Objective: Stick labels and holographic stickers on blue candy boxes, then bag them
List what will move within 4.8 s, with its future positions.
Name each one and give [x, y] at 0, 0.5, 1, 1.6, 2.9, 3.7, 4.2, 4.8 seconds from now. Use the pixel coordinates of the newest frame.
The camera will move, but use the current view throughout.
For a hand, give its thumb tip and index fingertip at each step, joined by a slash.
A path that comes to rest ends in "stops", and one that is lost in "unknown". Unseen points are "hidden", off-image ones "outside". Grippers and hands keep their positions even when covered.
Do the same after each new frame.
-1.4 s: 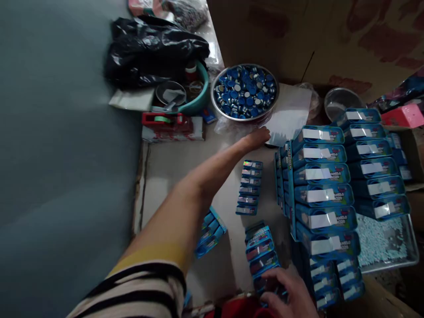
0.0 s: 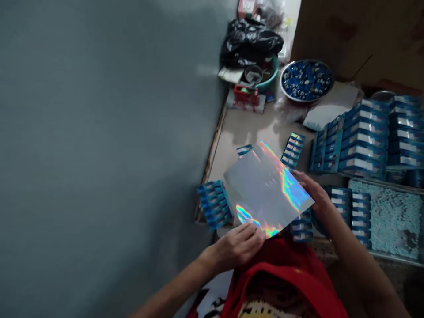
holographic sticker sheet: [268, 189] [259, 224] [291, 225] [295, 225] [300, 226] [290, 223] [284, 222] [291, 216]
left hand: [258, 240]/[268, 240] [245, 184]/[243, 181] [272, 190]/[269, 191] [282, 194]/[279, 195] [287, 198]/[287, 196] [275, 198]/[273, 194] [267, 198]/[266, 193] [273, 182]/[268, 186]
right hand: [297, 176]/[288, 172] [280, 236]/[279, 217] [314, 230]/[314, 211] [299, 197]/[298, 189] [300, 193]/[300, 197] [281, 193]/[281, 197] [268, 194]/[271, 197] [277, 186]/[281, 189]

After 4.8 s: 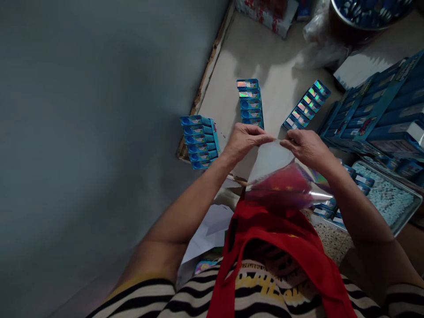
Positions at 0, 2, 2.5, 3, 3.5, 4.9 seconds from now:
holographic sticker sheet: [285, 179] [269, 174] [255, 161] stops
holographic sticker strip: hidden [242, 127] [242, 108] [245, 104] stops
right hand: [279, 142]/[283, 147] [239, 120]/[252, 126] [236, 100]/[250, 107] [248, 100]/[253, 105] [250, 100]/[253, 104] [245, 108]/[259, 107]

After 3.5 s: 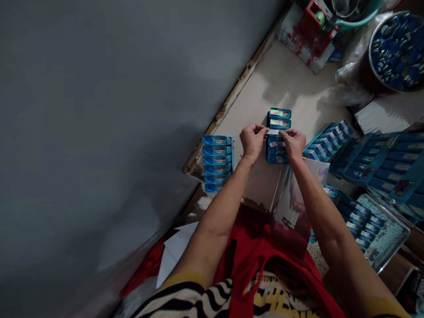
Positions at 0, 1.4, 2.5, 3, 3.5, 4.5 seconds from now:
holographic sticker sheet: [298, 206] [298, 206] [295, 199] [335, 234] [339, 232] [335, 222]
left hand: [269, 128]/[267, 129] [268, 141]/[264, 142] [259, 137]/[258, 137] [314, 183]/[322, 166] [326, 197]/[327, 195] [317, 186]/[317, 187]
right hand: [280, 131]/[281, 133] [280, 141]/[290, 140] [290, 150]/[300, 148] [350, 202]/[345, 193] [357, 213]/[353, 209] [322, 205]/[319, 197]

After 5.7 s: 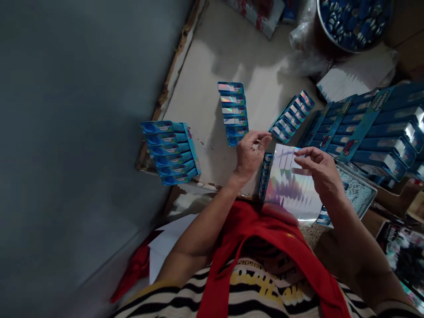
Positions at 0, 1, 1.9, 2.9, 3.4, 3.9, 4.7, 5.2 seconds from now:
holographic sticker sheet: [295, 184] [295, 184] [295, 184] [295, 184] [295, 184] [295, 184] [288, 192] [282, 184]
holographic sticker strip: hidden hidden hidden [227, 146] [232, 141] stops
left hand: [273, 136]/[272, 137] [216, 124]/[218, 129] [223, 130]/[225, 134] [220, 144]/[218, 149] [224, 140]/[223, 144] [219, 134]/[216, 134] [282, 154]/[282, 155] [269, 145]/[268, 150]
right hand: [294, 156]/[299, 155] [235, 121]/[238, 126] [239, 128]/[248, 127] [230, 141]/[245, 136] [240, 137]/[248, 132] [239, 148]/[243, 137] [296, 157]/[294, 154] [279, 147]/[275, 143]

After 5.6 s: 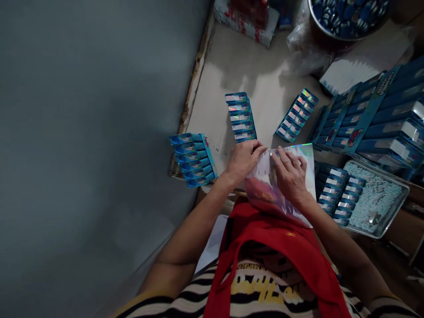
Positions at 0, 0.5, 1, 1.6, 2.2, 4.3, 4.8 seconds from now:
holographic sticker sheet: [281, 183] [280, 181] [289, 171] [291, 164] stops
holographic sticker strip: hidden hidden [276, 165] [212, 166] [170, 139] [200, 141] [183, 146]
holographic sticker strip: hidden hidden hidden hidden [179, 152] [206, 152] [185, 164]
left hand: [265, 147]/[265, 152] [261, 147]/[262, 153] [266, 131]/[266, 134] [202, 166]/[212, 162] [159, 138]/[159, 142] [197, 135]/[191, 142] [177, 162]/[190, 163]
right hand: [278, 165]/[269, 154] [276, 165]/[266, 158] [279, 166]/[282, 170] [214, 166]/[229, 166] [173, 135]/[182, 137] [202, 138]/[215, 138] [177, 144]/[201, 145]

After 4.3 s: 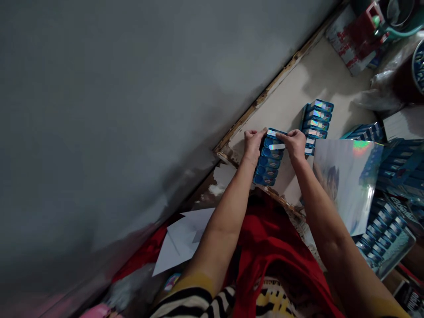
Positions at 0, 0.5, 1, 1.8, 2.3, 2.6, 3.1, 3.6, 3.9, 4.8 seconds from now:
holographic sticker sheet: [344, 184] [344, 184] [344, 184] [344, 184] [339, 184] [327, 190] [323, 191] [322, 193] [321, 190] [315, 153]
holographic sticker strip: [277, 147] [275, 152] [269, 146] [267, 144] [272, 145] stops
left hand: [268, 127]/[258, 131] [271, 148]/[267, 152] [262, 140]/[259, 143] [265, 141]/[257, 142] [332, 138]/[332, 135] [344, 147]/[347, 146] [343, 152]/[343, 151] [339, 148]/[339, 151] [336, 149]/[336, 152] [306, 161]/[297, 158]
right hand: [278, 132]/[289, 137] [277, 131]/[288, 140] [277, 144]/[287, 141] [277, 144]/[288, 139] [329, 162]/[323, 160] [359, 148]/[354, 142] [354, 150]/[350, 145] [344, 161]/[339, 148] [344, 163]/[336, 159] [318, 176]/[316, 177]

